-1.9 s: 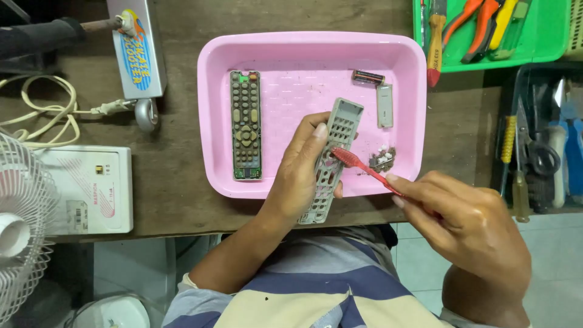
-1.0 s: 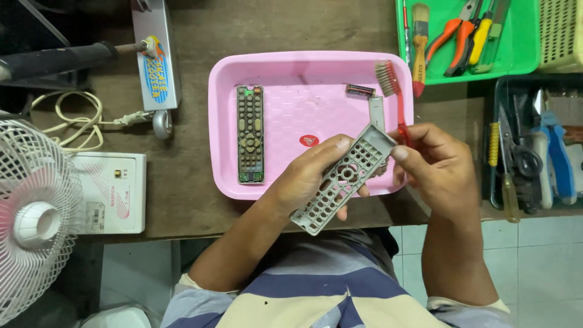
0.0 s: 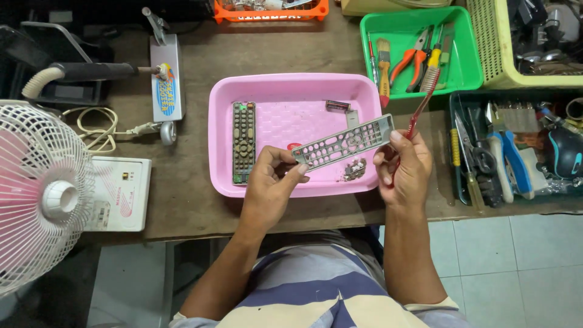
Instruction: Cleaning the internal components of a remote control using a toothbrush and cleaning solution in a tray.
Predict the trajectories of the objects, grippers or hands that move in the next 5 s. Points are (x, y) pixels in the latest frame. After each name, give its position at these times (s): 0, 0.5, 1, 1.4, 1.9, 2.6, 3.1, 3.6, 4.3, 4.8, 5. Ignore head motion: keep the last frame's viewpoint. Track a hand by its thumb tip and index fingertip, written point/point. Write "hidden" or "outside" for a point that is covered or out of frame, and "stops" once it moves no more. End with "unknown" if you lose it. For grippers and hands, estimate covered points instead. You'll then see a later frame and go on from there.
red toothbrush: (417, 114) (410, 124) (375, 137) (329, 171) (327, 192) (356, 193) (347, 190) (333, 174) (335, 171) (331, 187) (332, 200)
gray perforated remote faceplate: (344, 144) (330, 139) (303, 149) (256, 143) (259, 152) (303, 180) (308, 188) (301, 183) stops
left hand: (302, 167)/(293, 161) (268, 138)/(278, 122) (275, 148)/(276, 114) (222, 125)/(250, 113) (230, 135)/(261, 125) (282, 150)/(319, 157) (294, 156)/(332, 171) (286, 154)/(317, 170) (287, 156)/(318, 163) stops
right hand: (395, 133)/(396, 135) (378, 152)/(386, 133) (356, 170)/(358, 159) (323, 187)/(318, 183) (322, 209)/(318, 206) (364, 209)/(357, 189) (374, 204)/(355, 192) (360, 179)/(340, 176) (356, 181)/(342, 171) (358, 195)/(336, 190) (362, 208)/(343, 201)

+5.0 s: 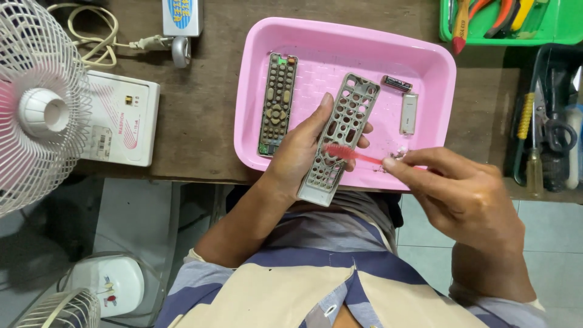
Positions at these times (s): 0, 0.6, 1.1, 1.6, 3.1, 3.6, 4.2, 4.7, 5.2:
red toothbrush: (375, 161) (393, 133) (400, 115) (394, 119) (405, 118) (403, 117) (386, 107) (396, 114) (395, 110)
gray perforated remote faceplate: (340, 139) (341, 141) (342, 142) (341, 141) (338, 138) (337, 133) (335, 133) stops
left hand: (329, 97)/(369, 113) (331, 98)/(369, 114) (335, 99)/(371, 129) (334, 101)/(366, 121) (334, 98)/(361, 113) (332, 91)/(360, 108) stops
right hand: (411, 175)/(390, 164) (420, 148)/(406, 137) (420, 141)/(415, 120) (413, 141)/(405, 122) (429, 141)/(413, 125) (423, 142)/(412, 122) (408, 136)/(393, 112) (420, 138)/(404, 117) (417, 136)/(406, 116)

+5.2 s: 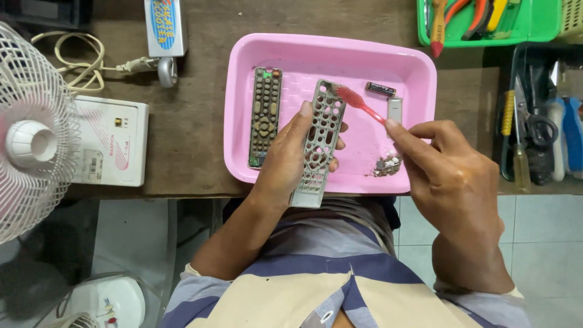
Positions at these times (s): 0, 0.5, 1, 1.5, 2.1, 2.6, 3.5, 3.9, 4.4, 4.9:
red toothbrush: (378, 118) (388, 127) (392, 140) (367, 152) (392, 148) (458, 97) (399, 111) (435, 114) (440, 108) (434, 126)
gray perforated remote faceplate: (319, 144) (322, 142) (315, 136) (307, 140) (341, 115) (412, 63) (316, 90) (319, 111) (322, 123) (322, 135)
left hand: (307, 104)/(341, 118) (306, 104)/(342, 111) (297, 105)/(327, 100) (288, 106)/(331, 121) (314, 81)/(355, 80) (320, 102)/(315, 110) (287, 92)/(335, 65) (292, 110)/(343, 96) (298, 118)/(346, 110) (299, 128)/(345, 125)
right hand: (402, 142)/(389, 123) (409, 150)/(400, 129) (416, 163)/(405, 142) (396, 169)/(378, 153) (354, 166)/(354, 160) (414, 125)/(411, 119) (410, 129)/(375, 123) (429, 134)/(427, 117) (425, 132)/(442, 105) (421, 151)/(438, 126)

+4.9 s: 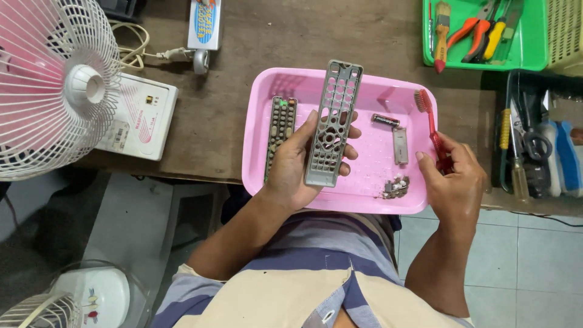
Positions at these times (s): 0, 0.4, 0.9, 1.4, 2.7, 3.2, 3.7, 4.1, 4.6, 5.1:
red toothbrush: (434, 133) (425, 130) (390, 130) (379, 142) (381, 138) (361, 167) (354, 185) (362, 184) (351, 190) (357, 186)
gray perforated remote faceplate: (333, 123) (346, 140) (342, 145) (344, 140) (344, 141) (337, 138) (339, 139) (336, 130) (331, 124) (326, 123)
left hand: (313, 114)/(355, 116) (329, 126)/(359, 121) (325, 131)/(351, 125) (327, 124)/(353, 120) (322, 121)/(356, 119) (308, 117)/(349, 120) (308, 116)/(354, 120) (307, 114)/(349, 119) (307, 112)/(342, 117) (303, 115)/(339, 121)
right hand: (422, 156)/(437, 134) (433, 140)/(430, 131) (402, 142)/(399, 126) (394, 152)/(388, 137) (392, 152)/(388, 135) (376, 180)/(368, 162) (378, 192)/(360, 181) (388, 194)/(375, 180) (375, 196)/(358, 184) (380, 192)/(364, 179)

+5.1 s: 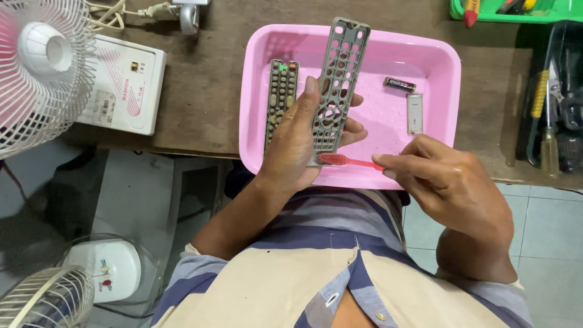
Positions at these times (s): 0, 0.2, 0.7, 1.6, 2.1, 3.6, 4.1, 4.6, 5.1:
red toothbrush: (369, 164) (357, 168) (374, 154) (431, 61) (429, 39) outside outside outside outside
gray perforated remote faceplate: (337, 93) (338, 93) (324, 85) (382, 124) (373, 90) (372, 24) (346, 33) (291, 45) (280, 52)
remote body with rubber keypad: (280, 104) (280, 104) (280, 104) (280, 104) (280, 104) (282, 113) (287, 104) (272, 100) (301, 103)
left hand: (310, 84)/(351, 89) (309, 85)/(352, 89) (298, 78)/(340, 82) (363, 131)/(367, 117) (375, 125)/(353, 79) (310, 118)/(291, 59) (295, 99)/(286, 35) (289, 97)/(258, 29) (314, 107)/(297, 46)
right hand: (395, 171)/(377, 157) (383, 174)/(362, 161) (404, 161)/(385, 145) (427, 89)/(433, 85) (426, 57)/(429, 65) outside outside (303, 8)/(313, 6) (304, 7)/(297, 3)

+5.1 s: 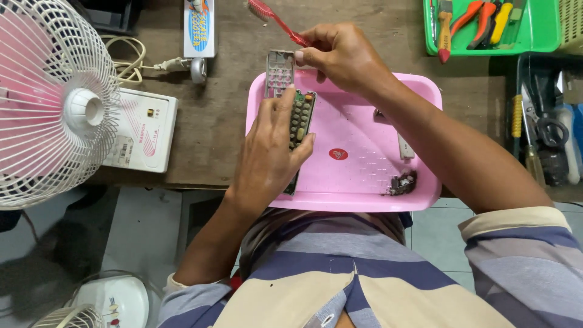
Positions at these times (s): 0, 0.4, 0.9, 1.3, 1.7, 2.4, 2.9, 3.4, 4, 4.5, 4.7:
red toothbrush: (293, 36) (347, 64) (365, 80) (386, 68) (408, 82) (423, 114) (383, 97) (383, 97) (375, 115) (373, 111) (391, 89)
gray perforated remote faceplate: (278, 91) (280, 103) stops
remote body with rubber keypad: (299, 135) (326, 141) (343, 135) (350, 139) (340, 149) (342, 151) (345, 154) (345, 154) (344, 154) stops
left hand: (311, 138)/(292, 87) (336, 143)/(328, 95) (353, 151)/(347, 92) (335, 117)/(355, 116) (324, 130)/(351, 141) (331, 138)/(352, 137) (340, 146)/(353, 136) (342, 147)/(354, 135) (340, 145)/(352, 133) (338, 143)/(351, 134) (333, 136)/(354, 135)
right hand: (297, 53)/(291, 49) (350, 84)/(354, 88) (365, 103)/(361, 104) (382, 93)/(377, 94) (409, 102)/(392, 99) (410, 131)/(420, 124) (374, 110)/(374, 107) (370, 113)/(373, 110) (367, 128)/(382, 128) (370, 122)/(377, 119) (381, 110)/(387, 106)

